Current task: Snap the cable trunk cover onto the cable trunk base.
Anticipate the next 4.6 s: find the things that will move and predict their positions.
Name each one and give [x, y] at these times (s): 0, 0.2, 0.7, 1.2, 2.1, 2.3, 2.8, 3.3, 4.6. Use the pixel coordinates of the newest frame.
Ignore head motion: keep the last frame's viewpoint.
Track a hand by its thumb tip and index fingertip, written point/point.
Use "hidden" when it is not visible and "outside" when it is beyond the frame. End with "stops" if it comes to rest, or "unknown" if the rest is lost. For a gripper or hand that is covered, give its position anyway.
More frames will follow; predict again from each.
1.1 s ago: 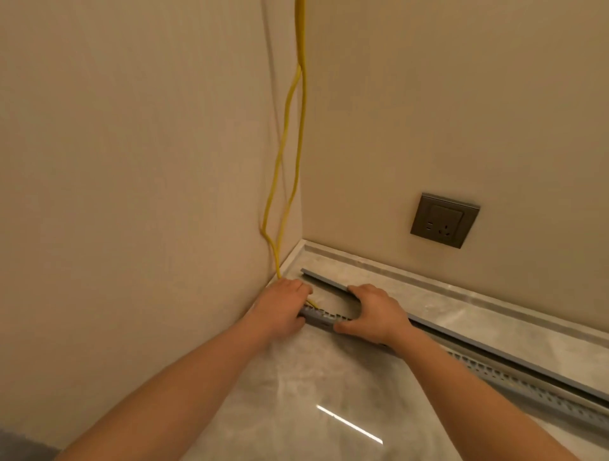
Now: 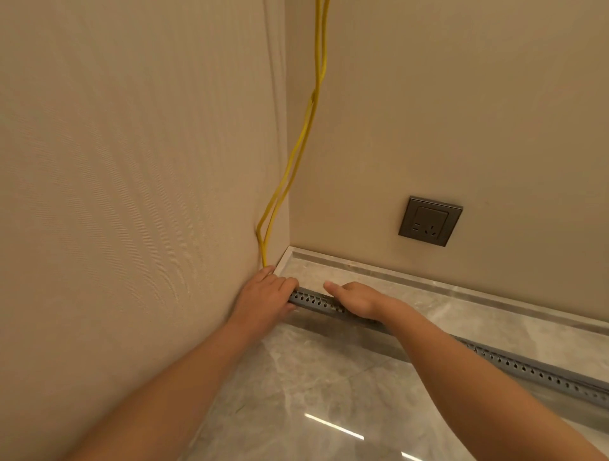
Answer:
gray cable trunk cover: [466, 342] [461, 332] [472, 337] [461, 332] [455, 341] [451, 341] [446, 340] [440, 337] [529, 363]
gray slotted cable trunk base: [481, 354] [386, 326] [490, 352] [485, 351] [455, 351] [452, 350] [446, 348] [440, 345] [539, 377]
yellow cables: [302, 143] [300, 145] [301, 153] [295, 155] [283, 162] [289, 165] [285, 171] [279, 179] [331, 183]
left hand: [297, 307]/[293, 291] [294, 314]/[291, 298] [295, 307]/[288, 292] [303, 301]/[297, 276] [304, 309]/[302, 301] [305, 311]/[307, 297] [304, 310]/[304, 294] [302, 305]/[301, 292] [507, 362]/[492, 345]
right hand: [322, 282]/[333, 306] [321, 284]/[327, 293] [326, 287]/[327, 308] [312, 289]/[332, 306] [310, 309]/[319, 310] [309, 310]/[320, 310] [308, 308]/[318, 305] [306, 305]/[316, 303] [562, 396]/[546, 378]

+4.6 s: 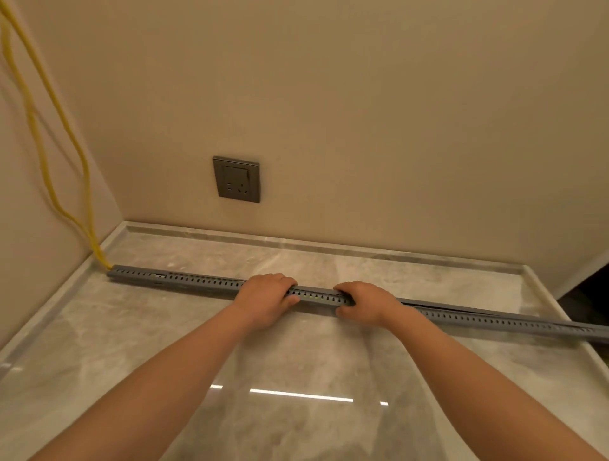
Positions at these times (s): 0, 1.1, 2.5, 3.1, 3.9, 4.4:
gray cable trunk cover: [328, 291] [342, 286] [322, 235] [333, 236] [340, 236] [334, 236]
gray slotted cable trunk base: [325, 299] [342, 296] [323, 243] [333, 246] [340, 245] [334, 246]
yellow cables: [55, 138] [89, 188] [73, 114] [121, 169] stops
left hand: [299, 292]/[297, 282] [279, 292]/[281, 284] [280, 236]/[279, 227] [281, 244]/[276, 231] [289, 238]/[291, 228] [301, 246]/[300, 233]
right hand: [336, 310]/[334, 299] [405, 293]/[394, 292] [389, 257]/[378, 238] [391, 256]/[381, 241] [394, 248]/[387, 239] [397, 253]/[390, 238]

